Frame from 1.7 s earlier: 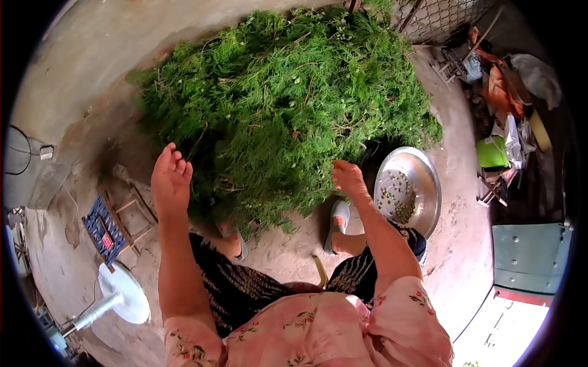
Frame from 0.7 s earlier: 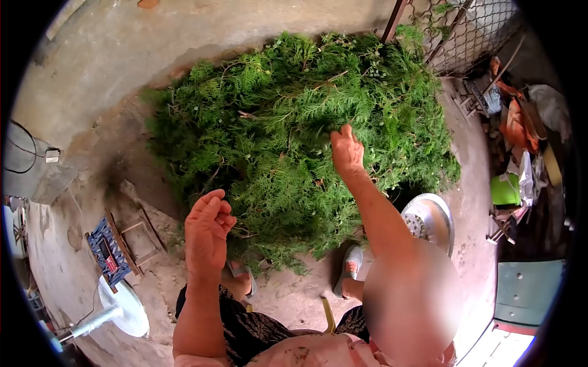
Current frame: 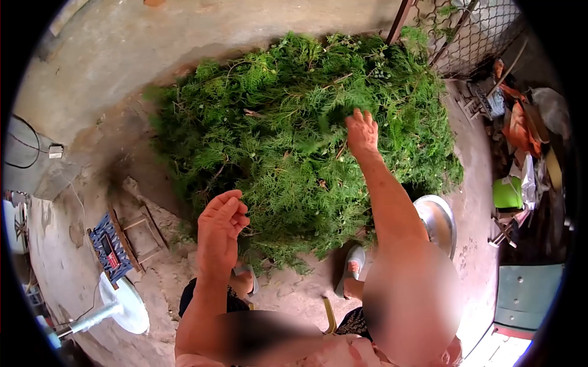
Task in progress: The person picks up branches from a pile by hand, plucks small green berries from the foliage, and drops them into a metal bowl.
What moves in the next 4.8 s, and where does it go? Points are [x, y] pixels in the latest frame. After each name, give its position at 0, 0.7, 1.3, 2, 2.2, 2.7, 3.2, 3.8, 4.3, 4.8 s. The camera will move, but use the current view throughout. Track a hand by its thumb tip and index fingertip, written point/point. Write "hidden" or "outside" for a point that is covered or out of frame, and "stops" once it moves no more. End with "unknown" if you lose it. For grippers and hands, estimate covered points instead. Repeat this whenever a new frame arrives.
large green cypress branch: [342, 110] [345, 191] [340, 289] [350, 277] [346, 284] [391, 292] [365, 317] [347, 324] [334, 321] [342, 316]
left hand: [231, 200]/[238, 194] [316, 275]/[320, 270] [355, 311]/[345, 304] [374, 349]/[378, 334] [438, 342]/[447, 319] [389, 310]/[388, 302] [367, 322]/[364, 318] [326, 350]/[337, 343] [330, 357]/[336, 354] [350, 340]/[342, 335]
right hand: [355, 130]/[350, 121] [396, 182]/[391, 180] [390, 297]/[379, 297] [379, 293]/[373, 292] [378, 301]/[377, 299] [398, 314]/[398, 312] [383, 321]/[375, 320] [339, 314]/[324, 316] [362, 329]/[341, 313] [362, 327]/[357, 319]

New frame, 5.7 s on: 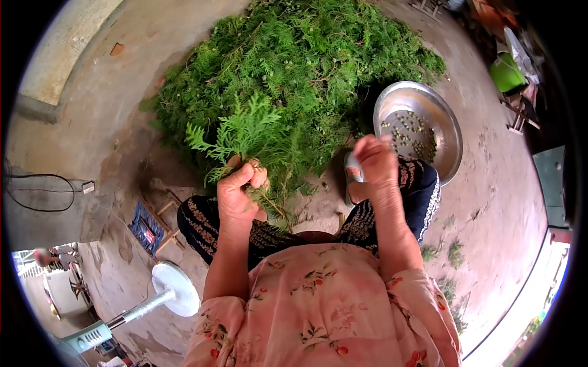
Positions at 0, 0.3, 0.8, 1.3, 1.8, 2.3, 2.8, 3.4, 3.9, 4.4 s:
large green cypress branch: [251, 145] [238, 151] [260, 141] [273, 147] [266, 142] [281, 146] [241, 149] [231, 147] [331, 119] [432, 301]
left hand: [246, 166]/[250, 166] [223, 174]/[235, 179] [258, 175]/[260, 172] [272, 171]/[276, 176] [264, 174]/[266, 181] [275, 174]/[275, 187] [234, 172]/[239, 174] [226, 158]/[234, 154] [240, 162]/[247, 159] [199, 134]/[204, 132]
right hand: [375, 142]/[361, 139] [279, 176]/[276, 187] [274, 182]/[274, 172] [273, 176]/[271, 162] [284, 166]/[283, 154] [289, 159]/[288, 150] [398, 127]/[398, 121] [277, 204]/[277, 193] [375, 135]/[372, 131] [498, 256]/[496, 257]

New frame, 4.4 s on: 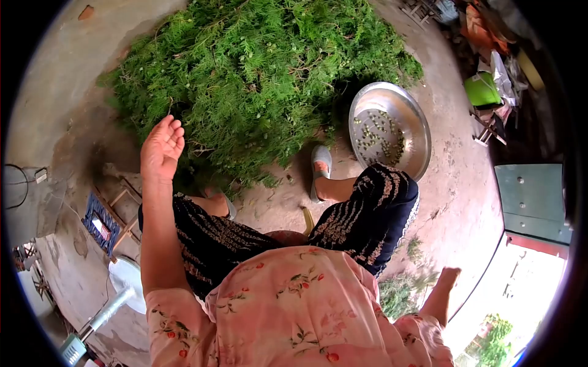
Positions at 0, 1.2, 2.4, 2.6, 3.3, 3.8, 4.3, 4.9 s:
small cypress sprig with berries: hidden [325, 140] [267, 174] [268, 186] [281, 189] [271, 192] [273, 172] [272, 186]
left hand: [165, 121]/[171, 118] [207, 98]/[211, 98] [274, 183]/[273, 192] [273, 189]/[274, 197] [283, 203]/[273, 208] [265, 202]/[268, 192] [269, 182]/[266, 176] [268, 188]/[269, 192]
right hand: [461, 258]/[458, 257] [321, 148]/[328, 139] [275, 178]/[276, 165] [288, 175]/[279, 177] [319, 176]/[310, 169] [280, 207]/[284, 185] [341, 159]/[331, 158] [396, 140]/[388, 131]

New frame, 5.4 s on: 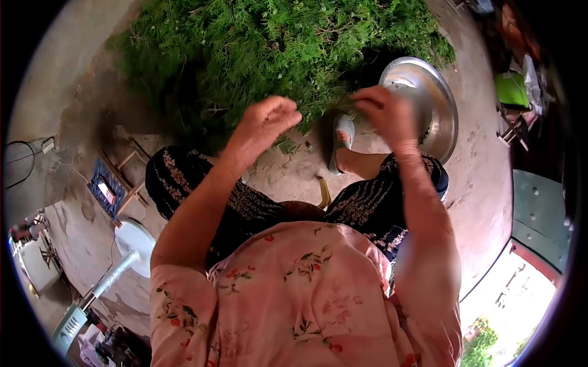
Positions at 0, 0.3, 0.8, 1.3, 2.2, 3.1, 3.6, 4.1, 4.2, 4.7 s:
bushy cypress sprig with berries: hidden hidden hidden hidden [361, 69] [265, 50] [216, 82] [243, 102] [229, 114] [234, 119]
left hand: [295, 112]/[295, 109] [222, 61]/[228, 61] [202, 42]/[209, 42] [177, 49]/[185, 48] [205, 44]/[211, 44] [240, 63]/[267, 77] [213, 96]/[238, 88] [224, 122]/[237, 122] [232, 125]/[239, 124] [248, 145]/[250, 138]
right hand: [366, 105]/[363, 98] [458, 193]/[458, 193] [328, 116]/[327, 117] [305, 147]/[307, 152] [362, 73]/[367, 71] [297, 47]/[283, 53] [262, 140]/[242, 129] [277, 207]/[254, 191] [276, 216]/[253, 204] [293, 151]/[288, 133]

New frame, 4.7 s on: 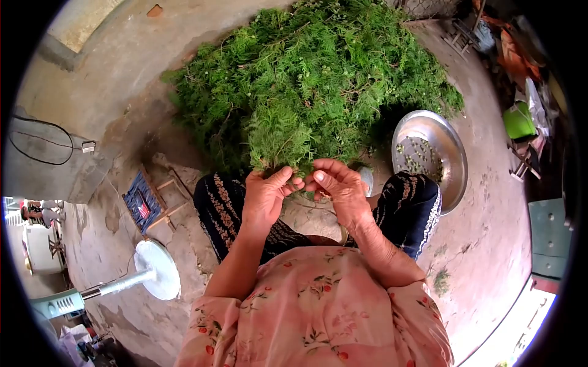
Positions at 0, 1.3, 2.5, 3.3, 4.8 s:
bushy cypress sprig with berries: [280, 149] [297, 157] [322, 158] [288, 163] [336, 120]
left hand: [288, 167]/[289, 163] [287, 167]/[296, 171] [302, 186]/[301, 158] [307, 182]/[307, 181] [316, 149]/[318, 164]
right hand: [318, 174]/[315, 164] [317, 173]/[314, 161] [309, 182]/[317, 193] [315, 187]/[322, 177] [364, 149]/[356, 153]

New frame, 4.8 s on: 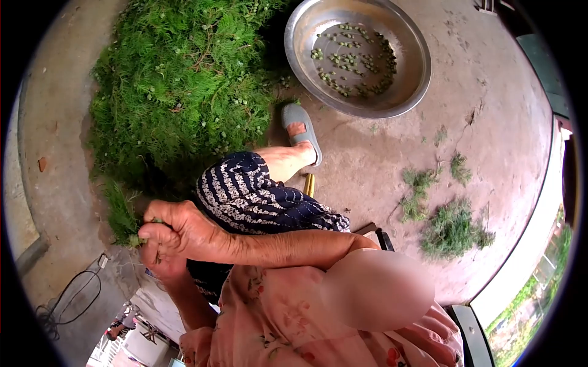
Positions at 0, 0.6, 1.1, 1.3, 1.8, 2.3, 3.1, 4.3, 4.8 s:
bushy cypress sprig with berries: [123, 213] [137, 204] [127, 213] [129, 214] [135, 217] [170, 226] [137, 232] [136, 188] [400, 23]
left hand: [149, 228]/[157, 241] [165, 220]/[156, 213] [159, 236]/[152, 229] [155, 238]/[146, 229] [149, 248]/[142, 240] [185, 249]/[180, 241] [135, 246]/[138, 236] [138, 201]/[153, 194] [222, 222]/[219, 220]
right hand: [146, 235]/[155, 228] [155, 222]/[150, 190] [151, 235]/[131, 209] [153, 238]/[139, 216] [146, 241]/[138, 218] [156, 232]/[163, 240] [296, 85]/[331, 67] [154, 197]/[165, 193] [402, 60]/[413, 61]

